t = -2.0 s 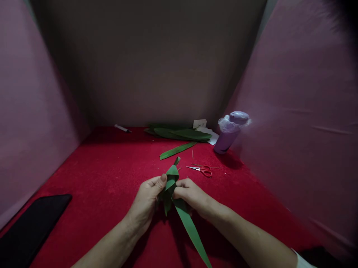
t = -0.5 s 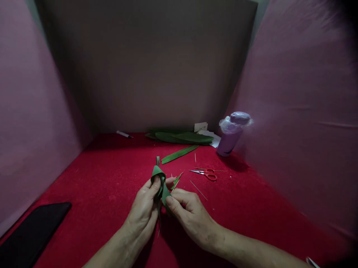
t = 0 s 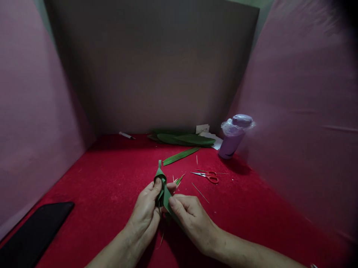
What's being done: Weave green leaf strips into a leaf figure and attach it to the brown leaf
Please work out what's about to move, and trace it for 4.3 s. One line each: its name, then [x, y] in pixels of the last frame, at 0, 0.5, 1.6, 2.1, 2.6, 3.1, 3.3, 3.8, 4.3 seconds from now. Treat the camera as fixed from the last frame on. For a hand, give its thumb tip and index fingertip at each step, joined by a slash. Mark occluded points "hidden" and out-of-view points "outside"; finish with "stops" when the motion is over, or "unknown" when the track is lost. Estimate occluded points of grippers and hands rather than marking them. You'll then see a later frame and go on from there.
left hand: [163, 179]/[170, 185] [166, 180]/[170, 184] [164, 180]/[167, 186] [165, 180]/[168, 184] [170, 180]/[172, 185] [170, 183]/[169, 188] [169, 183]/[170, 187] [173, 186]/[173, 184] [170, 181]/[169, 188]
right hand: [170, 197]/[174, 218] [172, 196]/[168, 218] [166, 207]/[162, 226] [176, 191]/[166, 219] [168, 202]/[170, 208] [171, 201]/[168, 218] [171, 202]/[169, 217] [172, 202]/[166, 214] [172, 205]/[168, 215]

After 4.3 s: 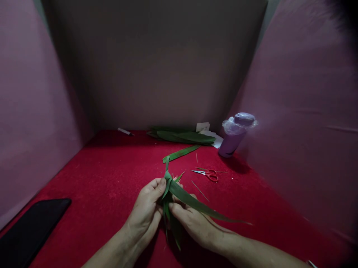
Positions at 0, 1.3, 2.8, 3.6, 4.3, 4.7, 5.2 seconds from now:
left hand: [171, 180]/[170, 187] [172, 182]/[169, 180] [178, 188]/[176, 192] [175, 185]/[174, 187] [173, 183]/[177, 186] stops
right hand: [172, 204]/[168, 213] [183, 198]/[179, 183] [179, 186]/[180, 196] [178, 187]/[177, 193] [182, 186]/[182, 195] [180, 188]/[181, 196] [179, 188]/[181, 196]

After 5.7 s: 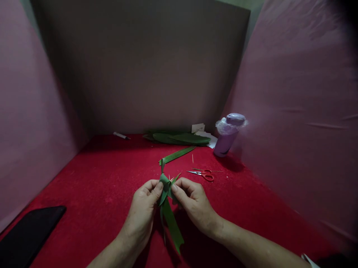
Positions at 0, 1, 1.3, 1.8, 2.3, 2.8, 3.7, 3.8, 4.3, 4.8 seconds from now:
left hand: [167, 182]/[167, 187] [169, 185]/[169, 192] [168, 185]/[168, 193] [166, 183]/[169, 189] [167, 184]/[169, 189] [168, 184]/[169, 192] [171, 186]/[170, 190] [170, 185]/[169, 190] [169, 184]/[168, 188] [174, 190]/[173, 196]
right hand: [174, 186]/[174, 197] [170, 191]/[172, 201] [169, 192]/[172, 203] [172, 193]/[170, 197] [171, 192]/[171, 196] [172, 191]/[174, 200] [169, 196]/[172, 200] [168, 197]/[172, 201] [170, 197]/[173, 203] [173, 190]/[175, 197]

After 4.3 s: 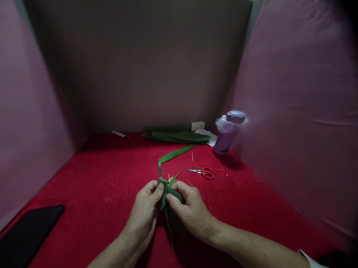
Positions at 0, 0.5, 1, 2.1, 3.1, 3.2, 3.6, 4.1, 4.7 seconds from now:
woven green leaf figure: [166, 191] [170, 188] [168, 188] [161, 183] [163, 184] [165, 184] [165, 184] [165, 186] [170, 187]
left hand: [168, 184]/[167, 187] [173, 189]/[172, 195] [169, 186]/[167, 197] [161, 178]/[160, 189] [163, 181]/[162, 190] [166, 184]/[164, 189] [167, 185]/[164, 190] [165, 183]/[163, 189] [170, 188]/[168, 191]
right hand: [169, 196]/[172, 202] [173, 189]/[175, 196] [173, 189]/[177, 199] [168, 196]/[172, 203] [171, 201]/[179, 211] [172, 200]/[179, 211] [169, 200]/[178, 214] [171, 202]/[180, 214] [176, 184]/[176, 179]

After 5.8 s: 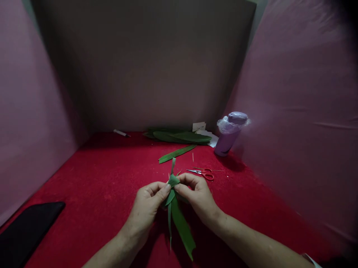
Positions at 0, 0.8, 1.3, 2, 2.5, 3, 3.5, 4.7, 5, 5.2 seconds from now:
woven green leaf figure: [172, 190] [170, 186] [164, 181] [163, 183] [165, 181] [172, 176] [175, 170] [176, 178] stops
left hand: [172, 186]/[175, 195] [172, 185]/[171, 191] [162, 179]/[165, 187] [163, 180]/[164, 188] [164, 179]/[165, 184] [173, 174]/[173, 179] [178, 168]/[175, 174] [177, 176]/[177, 181] stops
right hand: [175, 186]/[173, 187] [179, 178]/[178, 176] [169, 193]/[173, 202] [169, 195]/[171, 206] [180, 175]/[178, 177] [174, 172]/[180, 175] [179, 168]/[183, 173] [180, 176]/[184, 183] stops

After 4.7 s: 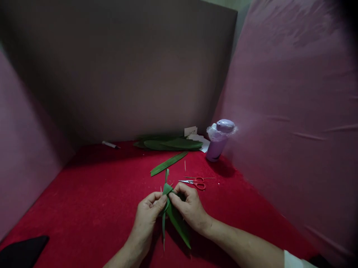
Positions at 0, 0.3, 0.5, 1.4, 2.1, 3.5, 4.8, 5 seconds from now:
woven green leaf figure: [168, 197] [167, 198] [165, 198] [161, 194] [160, 194] [170, 197] [165, 196] [164, 195]
left hand: [168, 196]/[169, 201] [167, 196]/[168, 202] [166, 194]/[167, 200] [160, 190]/[161, 196] [158, 189]/[159, 196] [170, 197]/[173, 198] [163, 194]/[167, 197] [162, 192]/[165, 194]
right hand: [172, 194]/[176, 200] [171, 195]/[175, 202] [172, 193]/[174, 201] [171, 191]/[175, 196] [173, 189]/[173, 189] [178, 187]/[178, 176] [181, 183]/[177, 188] [183, 181]/[178, 179]

